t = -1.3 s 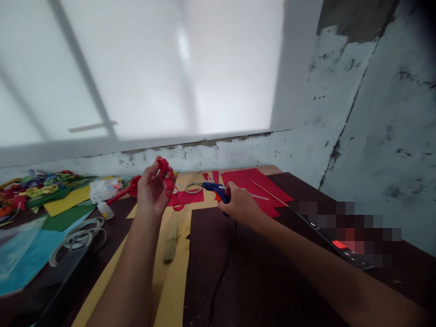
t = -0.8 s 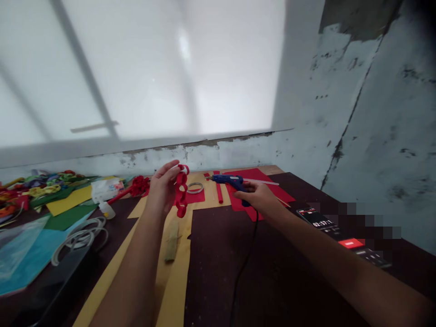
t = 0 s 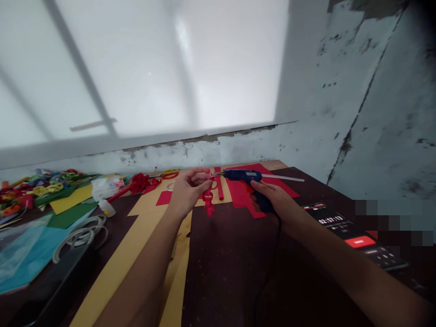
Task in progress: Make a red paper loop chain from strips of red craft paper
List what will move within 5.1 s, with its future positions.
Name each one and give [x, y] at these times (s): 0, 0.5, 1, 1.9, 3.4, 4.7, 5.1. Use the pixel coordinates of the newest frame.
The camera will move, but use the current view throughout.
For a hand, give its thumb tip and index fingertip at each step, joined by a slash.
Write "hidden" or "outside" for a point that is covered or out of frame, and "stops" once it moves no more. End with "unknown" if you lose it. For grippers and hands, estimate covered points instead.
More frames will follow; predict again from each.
red paper loop chain: [208, 197] [214, 202] [213, 202] [215, 199] [188, 189] [236, 208] [236, 207]
blue hot glue gun: [247, 177] [246, 180] [245, 180] [245, 180] [204, 217] [207, 234] [207, 234]
left hand: [215, 182]/[211, 171] [217, 182]/[212, 171] [217, 182]/[213, 172] [217, 182]/[213, 171] [189, 166]/[183, 158] [233, 188]/[233, 184] [232, 189]/[233, 186]
right hand: [251, 180]/[250, 192] [249, 183]/[250, 193] [249, 184]/[249, 193] [249, 184]/[250, 194] [206, 222]/[217, 231] [238, 187]/[236, 185] [238, 186]/[236, 185]

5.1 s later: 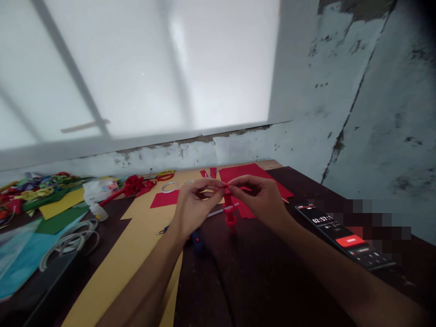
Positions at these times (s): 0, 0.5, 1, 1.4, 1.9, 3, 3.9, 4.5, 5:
left hand: [225, 190]/[226, 187] [226, 192]/[227, 189] [223, 192]/[227, 192] [222, 190]/[222, 184] [221, 189]/[224, 186] [220, 191]/[228, 186] [230, 193]/[228, 199] [229, 191]/[224, 204] [228, 194]/[224, 200]
right hand: [231, 188]/[229, 186] [230, 189]/[230, 188] [228, 192]/[227, 189] [229, 190]/[228, 188] [230, 191]/[225, 187] [228, 195]/[228, 186] [238, 198]/[237, 187] stops

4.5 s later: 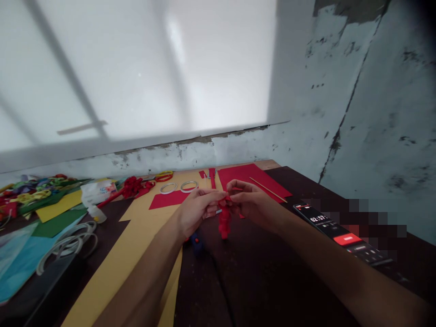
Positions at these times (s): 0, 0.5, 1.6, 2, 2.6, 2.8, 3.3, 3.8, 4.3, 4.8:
red paper loop chain: [224, 216] [225, 216] [227, 200] [221, 193] [222, 197] [227, 205] [222, 214] stops
left hand: [227, 192]/[223, 205] [227, 195]/[222, 201] [231, 198]/[225, 182] [225, 192]/[223, 186] [228, 195]/[224, 181] [225, 190]/[226, 183] [220, 193]/[227, 190] [221, 194]/[230, 189] [220, 194]/[230, 188] [223, 187]/[224, 187]
right hand: [231, 199]/[232, 192] [234, 200]/[235, 190] [235, 188]/[238, 180] [234, 186]/[238, 180] [236, 190]/[238, 181] [233, 193]/[236, 185] [224, 201]/[229, 193] [224, 199]/[226, 192] [223, 198]/[224, 192] [226, 193]/[226, 187]

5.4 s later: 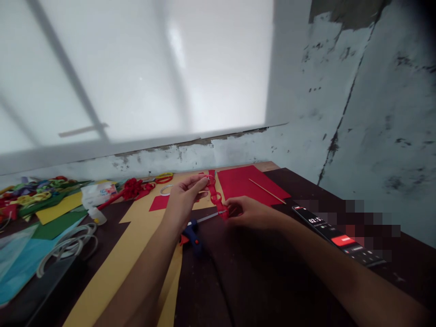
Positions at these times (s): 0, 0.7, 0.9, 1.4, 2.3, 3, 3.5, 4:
red paper loop chain: [217, 197] [244, 214] [246, 222] [243, 225] [238, 211] [238, 203] [242, 209] [239, 210]
left hand: [208, 179]/[208, 178] [226, 209]/[226, 212] [227, 217]/[229, 217] [221, 220]/[222, 224] [238, 202]/[240, 206] [232, 198]/[237, 194] [235, 205]/[235, 201] [236, 210]/[236, 210]
right hand: [227, 225]/[223, 215] [273, 213]/[263, 213] [275, 219]/[268, 219] [268, 219]/[267, 221] [244, 206]/[239, 201] [241, 200]/[238, 195] [242, 206]/[238, 199] [240, 209]/[236, 203]

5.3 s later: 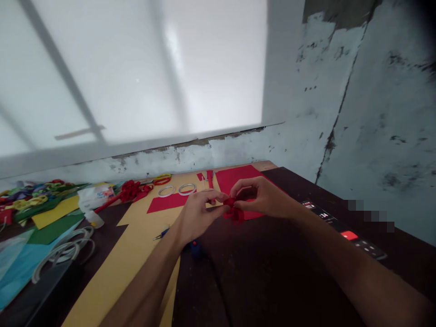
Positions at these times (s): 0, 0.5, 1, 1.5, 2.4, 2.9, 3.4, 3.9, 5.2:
red paper loop chain: [234, 210] [234, 212] [236, 216] [234, 215] [230, 213] [227, 207] [229, 204] [234, 210] [253, 225]
left hand: [229, 206]/[233, 204] [232, 211]/[232, 210] [230, 208]/[233, 215] [229, 206]/[232, 213] [229, 212]/[228, 218] [227, 201]/[227, 207] [230, 202]/[229, 210] [227, 223]/[224, 214] [230, 227]/[235, 227]
right hand: [235, 206]/[233, 201] [236, 210]/[232, 204] [238, 211]/[231, 206] [236, 209]/[231, 205] [233, 210]/[228, 203] [230, 210]/[227, 195] [234, 193]/[230, 191] [245, 207]/[244, 204] [271, 219]/[269, 220]

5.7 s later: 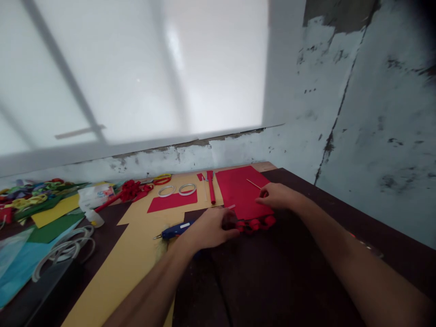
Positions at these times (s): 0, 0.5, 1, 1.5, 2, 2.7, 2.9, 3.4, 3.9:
red paper loop chain: [252, 224] [249, 225] [249, 226] [246, 226] [255, 199] [248, 212] stops
small red paper sheet: [253, 210] [248, 204] [221, 198] [207, 189] [206, 190] [210, 196] [224, 204] [222, 199] [219, 198]
left hand: [238, 233]/[238, 222] [236, 237]/[235, 229] [221, 192]/[219, 191] [203, 187]/[201, 193] [203, 187]/[201, 192] [210, 191]/[206, 198] [223, 197]/[217, 199] [217, 191]/[214, 196] [213, 188]/[211, 183]
right hand: [256, 202]/[261, 202] [256, 207]/[256, 203] [230, 199]/[227, 195] [275, 227]/[262, 222] [265, 188]/[258, 188] [238, 190]/[234, 188] [227, 196]/[219, 187] [228, 195]/[228, 185] [232, 186]/[232, 188]

